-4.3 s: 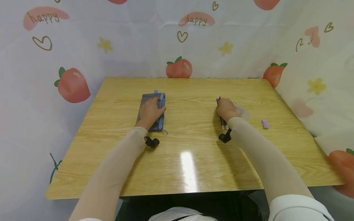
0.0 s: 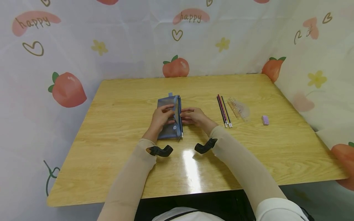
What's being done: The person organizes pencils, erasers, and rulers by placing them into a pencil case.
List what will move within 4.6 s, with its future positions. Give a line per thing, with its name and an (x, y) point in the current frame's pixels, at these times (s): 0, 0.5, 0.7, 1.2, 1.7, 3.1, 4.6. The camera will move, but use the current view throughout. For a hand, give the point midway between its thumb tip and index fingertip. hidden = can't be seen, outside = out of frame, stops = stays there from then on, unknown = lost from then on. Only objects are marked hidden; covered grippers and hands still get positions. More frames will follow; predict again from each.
blue pencil: (221, 111) (221, 111) (221, 111) (221, 111) (221, 111) (221, 111) (214, 108)
right hand: (179, 112) (178, 111) (178, 111) (177, 112) (181, 113) (219, 108) (211, 102)

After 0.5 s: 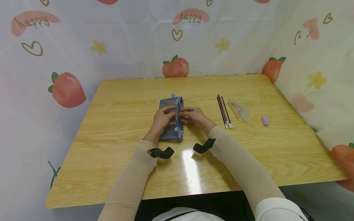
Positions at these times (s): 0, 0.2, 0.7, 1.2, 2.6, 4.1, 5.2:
blue pencil: (222, 112) (222, 112) (222, 112) (222, 112) (222, 112) (214, 109) (203, 113)
right hand: (178, 112) (178, 112) (177, 112) (181, 113) (220, 108) (211, 102) (202, 106)

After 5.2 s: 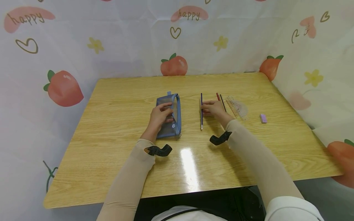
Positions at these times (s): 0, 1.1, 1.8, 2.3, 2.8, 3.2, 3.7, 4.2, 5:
blue pencil: (202, 111) (191, 115) (186, 118) (183, 117) (181, 117) (181, 117) hidden hidden hidden
right hand: (201, 104) (190, 109) (184, 111) (180, 111) (179, 110) (179, 109) (178, 109) (178, 108) (213, 96)

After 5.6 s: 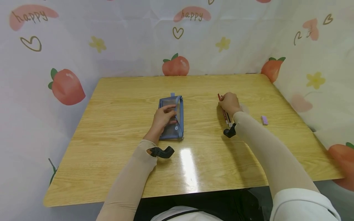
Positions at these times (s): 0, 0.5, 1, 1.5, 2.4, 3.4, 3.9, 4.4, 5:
red pencil: (223, 110) (222, 109) (221, 110) (218, 109) (210, 111) (202, 112) (199, 114) (197, 114) (195, 115)
right hand: (218, 103) (219, 104) (218, 104) (215, 104) (208, 105) (200, 106) (198, 107) (195, 108) (193, 108)

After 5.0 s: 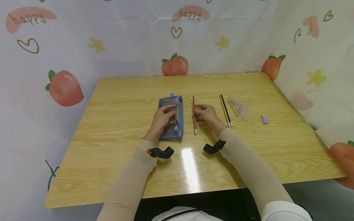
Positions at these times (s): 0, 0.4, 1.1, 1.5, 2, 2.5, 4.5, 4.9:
red pencil: (194, 115) (191, 115) (187, 116) (185, 117) (184, 117) (182, 118) hidden hidden
right hand: (192, 108) (189, 109) (185, 109) (183, 110) (182, 111) (180, 110) (220, 103) (220, 104)

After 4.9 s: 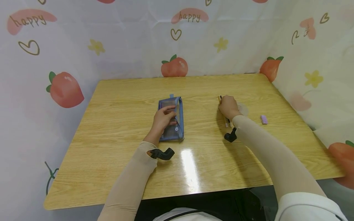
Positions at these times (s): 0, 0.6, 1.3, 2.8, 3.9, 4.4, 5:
yellow pencil: (222, 112) (221, 112) (219, 111) (205, 116) (202, 116) (202, 115) (197, 117)
right hand: (219, 105) (220, 108) (217, 103) (203, 107) (201, 108) (201, 107) (196, 109)

